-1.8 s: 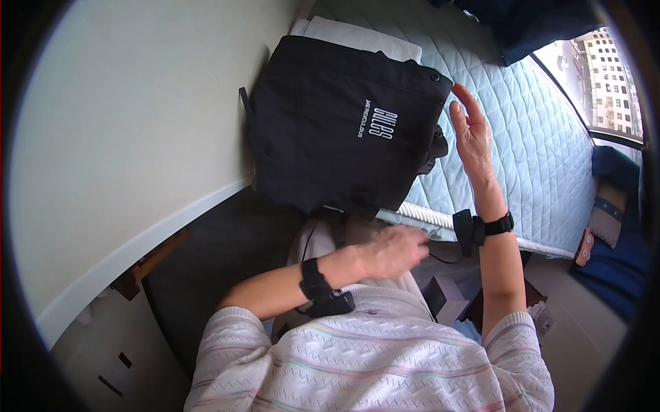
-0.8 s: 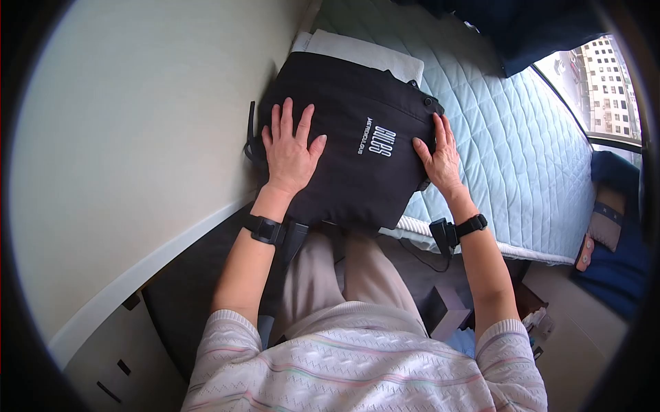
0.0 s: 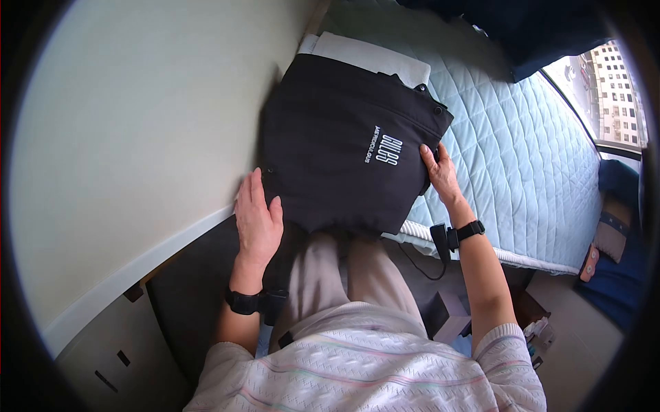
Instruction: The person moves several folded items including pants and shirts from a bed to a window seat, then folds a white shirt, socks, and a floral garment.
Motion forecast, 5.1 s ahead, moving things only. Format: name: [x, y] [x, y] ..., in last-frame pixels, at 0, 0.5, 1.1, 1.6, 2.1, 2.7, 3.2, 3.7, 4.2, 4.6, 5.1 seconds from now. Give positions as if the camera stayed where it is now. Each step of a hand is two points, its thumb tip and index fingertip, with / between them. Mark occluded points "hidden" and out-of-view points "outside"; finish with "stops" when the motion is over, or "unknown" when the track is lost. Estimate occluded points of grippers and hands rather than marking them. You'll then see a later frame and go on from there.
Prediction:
folded blue denim shorts: hidden hidden hidden hidden [270, 400] [270, 400] [270, 400] [270, 400] [270, 400] outside outside
left hand: [276, 195]/[260, 170] [299, 91]/[291, 71] [318, 143]/[314, 114] [354, 212]/[363, 184] [368, 252]/[384, 237] [288, 355]/[301, 361] [262, 379]/[269, 383] [266, 399]/[271, 396] [275, 401]/[277, 398] outside outside
right hand: [423, 146]/[432, 141] [459, 134]/[475, 122] [455, 179]/[457, 169] [427, 220]/[434, 203] [357, 342]/[363, 332] [238, 375]/[245, 374] [220, 387]/[224, 385] [217, 379]/[220, 376] [210, 379]/[211, 376] [233, 402]/[239, 399] outside

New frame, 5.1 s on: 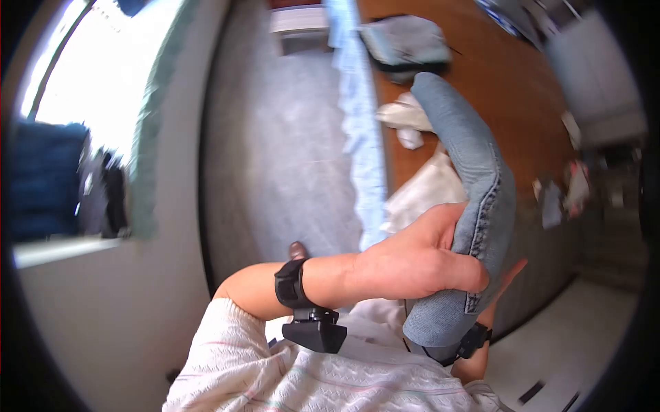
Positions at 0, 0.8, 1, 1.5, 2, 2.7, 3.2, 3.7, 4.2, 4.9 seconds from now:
folded blue denim shorts: [474, 196] [133, 129] [115, 123] [76, 133] [94, 197] [87, 197] [98, 194] stops
left hand: [493, 277]/[512, 232] [67, 151]/[71, 144] [58, 145]/[66, 129] [36, 163]/[38, 156] [93, 223]/[96, 224] [88, 215]/[80, 220] [97, 209]/[92, 220] [91, 191]/[87, 201] [125, 135]/[122, 128] [279, 69]/[284, 59]
right hand: [515, 245]/[499, 224] [169, 108]/[178, 110] [143, 103]/[155, 129] [100, 111]/[108, 127] [93, 160]/[99, 161] [90, 159]/[85, 152] [97, 176]/[92, 171] [120, 148]/[117, 141] [231, 134]/[239, 125] [364, 113]/[369, 117]

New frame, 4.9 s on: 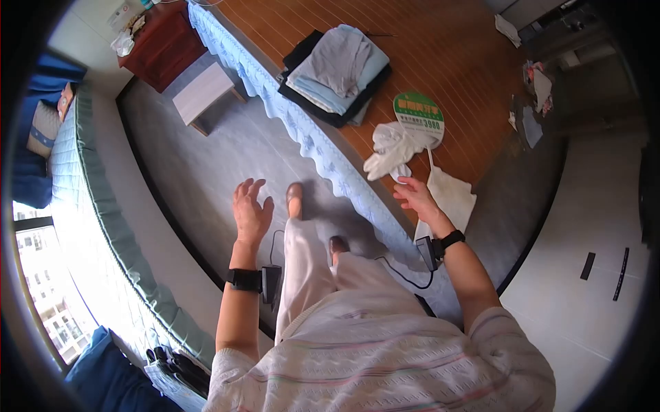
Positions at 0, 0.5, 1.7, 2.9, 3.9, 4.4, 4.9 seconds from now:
stack of folded black and light blue clothes: [335, 75] [326, 63] [260, 143] outside [179, 401] stops
folded lavender-gray garment: [338, 61] [338, 61] [265, 125] outside [171, 410] outside outside
left hand: [267, 200]/[262, 181] [281, 63]/[274, 65] [229, 176]/[230, 165] outside outside outside outside
right hand: [397, 187]/[398, 180] [370, 89]/[375, 99] [310, 126]/[308, 118] [145, 410]/[146, 402] [151, 392]/[153, 387] [139, 396]/[141, 390] [149, 405]/[151, 399]

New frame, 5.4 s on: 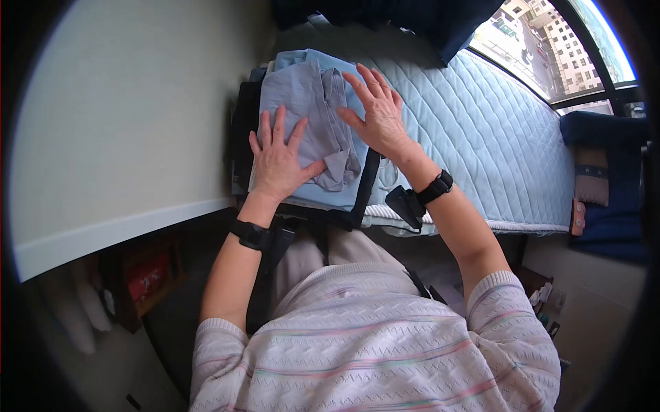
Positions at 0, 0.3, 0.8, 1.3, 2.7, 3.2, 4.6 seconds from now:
wrinkled folded white garment: [260, 395] [260, 395] [260, 395] [260, 395] [254, 401] [239, 387] [316, 312]
smooth folded white garment: hidden hidden hidden hidden hidden [243, 383] [369, 297]
left hand: [318, 163]/[302, 118] [318, 164]/[301, 120] [318, 168]/[291, 132] [258, 300]/[246, 294] [260, 400]/[258, 397] [244, 394]/[240, 388] [314, 319]/[320, 310]
right hand: [340, 111]/[347, 77] [317, 110]/[318, 83] [338, 116]/[333, 89] [284, 253]/[277, 234] [258, 402]/[249, 391] [233, 380]/[241, 376] [375, 301]/[369, 288]

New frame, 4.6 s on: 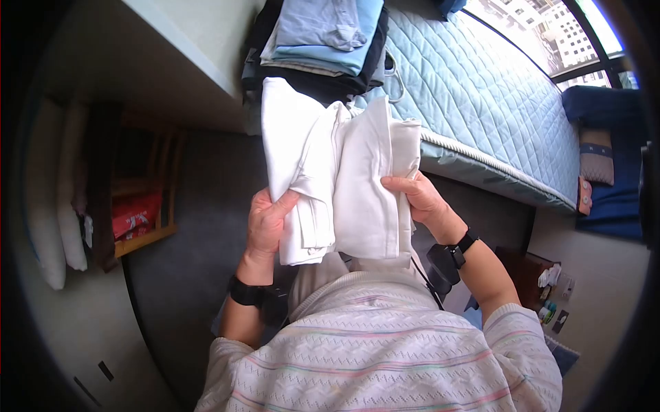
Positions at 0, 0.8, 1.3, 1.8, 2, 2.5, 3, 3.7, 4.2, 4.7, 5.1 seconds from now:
folded lavender-gray garment: [320, 21] [320, 21] [320, 21] [320, 21] [320, 21] [320, 21] [320, 21] [320, 21] [320, 21] [324, 17] [247, 40]
wrinkled folded white garment: [301, 170] [427, 118] [461, 106] [449, 92] [450, 107] [449, 103] [480, 101] [498, 115] [509, 98] [479, 65] [422, 9]
smooth folded white garment: [376, 180] [503, 95] [462, 100] [487, 84] [511, 92] [507, 105] [499, 88] hidden hidden hidden hidden
left hand: [297, 191]/[306, 183] [512, 153]/[516, 117] [442, 93]/[434, 94] [492, 114]/[485, 97] [428, 107]/[415, 103] [436, 95]/[431, 97] [493, 124]/[482, 98] [378, 25]/[371, 14] [297, 16]/[281, 12] [303, 9]/[293, 7] [239, 33]/[247, 23]
right hand: [385, 182]/[376, 170] [509, 108]/[485, 103] [474, 103]/[462, 108] [491, 99]/[487, 100] [518, 105]/[515, 105] [512, 114]/[510, 114] [491, 105]/[481, 107] [515, 107]/[507, 107] [530, 94]/[522, 93] [505, 50]/[496, 54] outside

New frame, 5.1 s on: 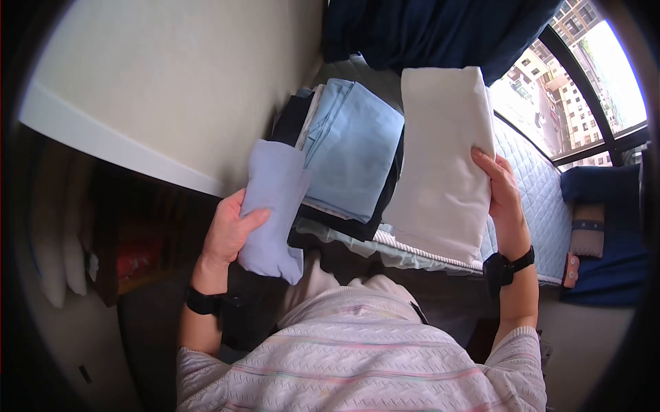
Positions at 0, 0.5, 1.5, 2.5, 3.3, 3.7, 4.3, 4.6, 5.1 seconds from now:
folded lavender-gray garment: [273, 209] [245, 235] [360, 156] [286, 204] hidden hidden hidden hidden hidden
wrinkled folded white garment: [441, 167] [352, 152] [342, 104] [342, 104] hidden hidden hidden hidden hidden
smooth folded white garment: hidden [307, 137] [327, 100] hidden hidden hidden hidden hidden hidden
left hand: [267, 212]/[273, 191] [242, 241]/[244, 223] [330, 154]/[319, 126] [232, 292]/[225, 280] [236, 387]/[240, 386] [221, 390]/[226, 390] [190, 405]/[195, 404] outside outside
right hand: [476, 152]/[466, 151] [381, 152]/[378, 153] [393, 105]/[394, 104] [293, 240]/[290, 217] [113, 341]/[114, 342] [122, 381]/[124, 382] outside outside outside

